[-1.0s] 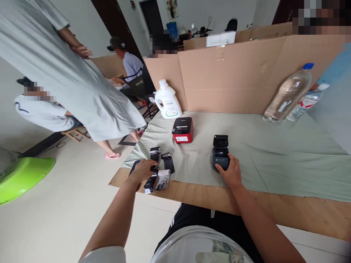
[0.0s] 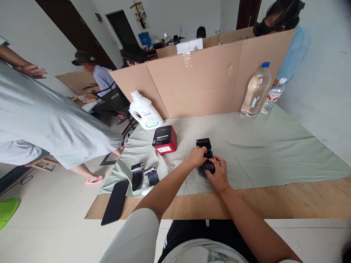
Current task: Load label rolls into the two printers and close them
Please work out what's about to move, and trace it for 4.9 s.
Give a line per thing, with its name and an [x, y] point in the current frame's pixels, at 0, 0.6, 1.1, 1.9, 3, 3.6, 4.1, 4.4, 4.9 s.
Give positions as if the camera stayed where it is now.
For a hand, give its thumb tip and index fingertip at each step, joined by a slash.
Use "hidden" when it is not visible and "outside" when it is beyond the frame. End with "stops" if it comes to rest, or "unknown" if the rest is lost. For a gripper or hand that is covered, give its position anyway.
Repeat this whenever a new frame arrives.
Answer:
small black label printer: [206, 161] [206, 161] [206, 161] [205, 163] [254, 128] [254, 131] stops
red and black label printer: [165, 140] [165, 140] [165, 140] [165, 140] [165, 140] [165, 140] [167, 141] [192, 150] [204, 159]
left hand: [206, 158]/[206, 154] [203, 149]/[205, 149] [199, 156]/[200, 147] [199, 165]/[202, 158] [205, 172]/[206, 164] [164, 150]/[162, 146] [158, 141]/[160, 138] [181, 157]/[178, 149] [192, 163]/[188, 154]
right hand: [207, 168]/[209, 160] [211, 167]/[209, 161] [206, 169]/[207, 163] [203, 170]/[209, 160] [246, 132]/[256, 126] [200, 142]/[202, 131] [171, 152]/[171, 141] [202, 168]/[202, 151] [213, 174]/[218, 159]

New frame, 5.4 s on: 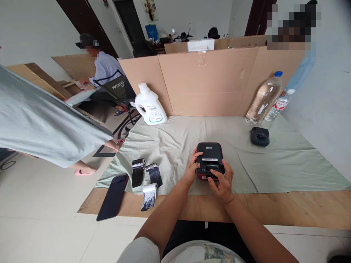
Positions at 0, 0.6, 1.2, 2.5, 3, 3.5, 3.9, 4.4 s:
black label roll with white core: [138, 171] [138, 171] [138, 171] [138, 171] [137, 171] [147, 169] [192, 179] [211, 161]
left hand: [198, 166]/[203, 154] [200, 162]/[201, 147] [204, 150]/[206, 148] unknown
right hand: [211, 177]/[211, 171] [209, 179]/[213, 169] [210, 180]/[222, 164] [210, 177]/[221, 163] [211, 176]/[221, 163] [212, 176]/[221, 163] [203, 189]/[209, 170] [209, 180]/[210, 166]

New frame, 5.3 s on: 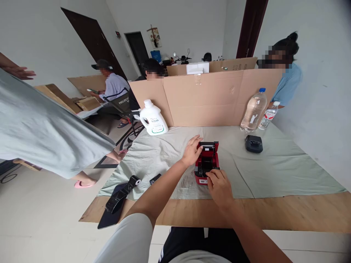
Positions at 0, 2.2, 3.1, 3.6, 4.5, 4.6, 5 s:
small black label printer: [253, 144] [253, 144] [249, 143] [207, 168] stops
red and black label printer: [207, 164] [168, 143] stops
left hand: [201, 148]/[204, 143] [163, 142]/[164, 140] [208, 195]/[212, 181] [201, 177]/[202, 166] [199, 170]/[201, 158] stops
right hand: [211, 176]/[205, 174] [166, 157]/[174, 139] [245, 148]/[258, 142] [204, 173]/[212, 166] [210, 173]/[212, 164] [209, 172]/[213, 162] [209, 173]/[214, 161]

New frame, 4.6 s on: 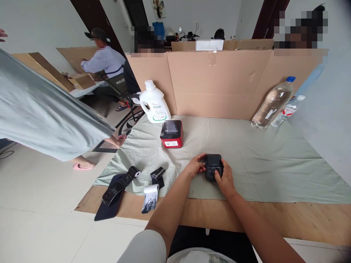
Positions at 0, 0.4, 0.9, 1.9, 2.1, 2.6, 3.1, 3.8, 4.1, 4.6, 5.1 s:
black label roll with white-edged tail: hidden hidden hidden hidden hidden [216, 160] [171, 196] [171, 188] stops
thin black label roll with short tail: [158, 176] [158, 176] [158, 176] [158, 176] [158, 176] [158, 176] [158, 176] [166, 160] [194, 169] [217, 177] [217, 162]
left hand: [205, 166]/[207, 153] [204, 166]/[207, 154] [206, 165]/[207, 155] [218, 162]/[219, 161] [216, 162]/[217, 158] [216, 163]/[220, 157] [176, 188]/[177, 180] [160, 161]/[160, 152] [192, 170]/[190, 156] [215, 172]/[219, 169] [208, 162]/[214, 159]
right hand: [217, 170]/[221, 159] [216, 170]/[223, 159] [217, 168]/[222, 156] [210, 181]/[220, 157] [210, 182]/[221, 157] [210, 181]/[219, 158] [210, 181]/[219, 158] [210, 180]/[219, 158] [209, 182]/[219, 159] [221, 175]/[219, 167] [222, 170]/[218, 168]

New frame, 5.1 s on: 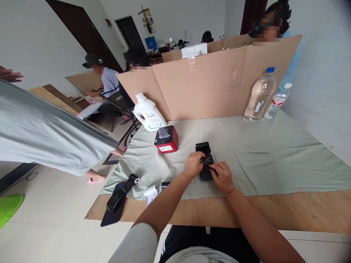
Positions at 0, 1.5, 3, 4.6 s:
small black label printer: [205, 161] [206, 164] [205, 164] [257, 137]
red and black label printer: [166, 140] [166, 140] [166, 140] [173, 138]
left hand: [200, 162]/[205, 158] [202, 159]/[204, 152] [193, 169]/[194, 164] [163, 140]/[165, 137]
right hand: [213, 168]/[208, 167] [210, 176]/[207, 175] [199, 174]/[209, 157] [177, 148]/[180, 136]

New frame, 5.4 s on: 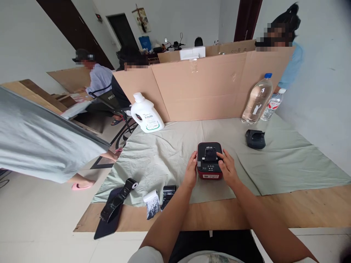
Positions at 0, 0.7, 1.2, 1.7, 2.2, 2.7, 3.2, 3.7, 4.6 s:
black label roll with white-edged tail: [168, 194] [168, 194] [168, 194] [168, 194] [168, 194] [168, 194] [169, 198] [193, 181] [162, 196]
black label roll with white core: hidden hidden [210, 159] [213, 155] [218, 157] [155, 189] [145, 207] stops
left hand: [195, 158]/[196, 152] [200, 165]/[201, 151] [201, 160]/[197, 143] [209, 155]/[212, 151] [211, 159]/[214, 152] [150, 186]/[156, 181] [168, 189]/[176, 182] [193, 176]/[197, 167] [134, 187]/[140, 181]
right hand: [221, 162]/[217, 155] [216, 166]/[220, 155] [216, 167]/[223, 153] [223, 166]/[222, 154] [224, 164]/[222, 154] [224, 163]/[222, 153] [224, 163]/[222, 154] [219, 166]/[222, 155] [218, 168]/[219, 157]

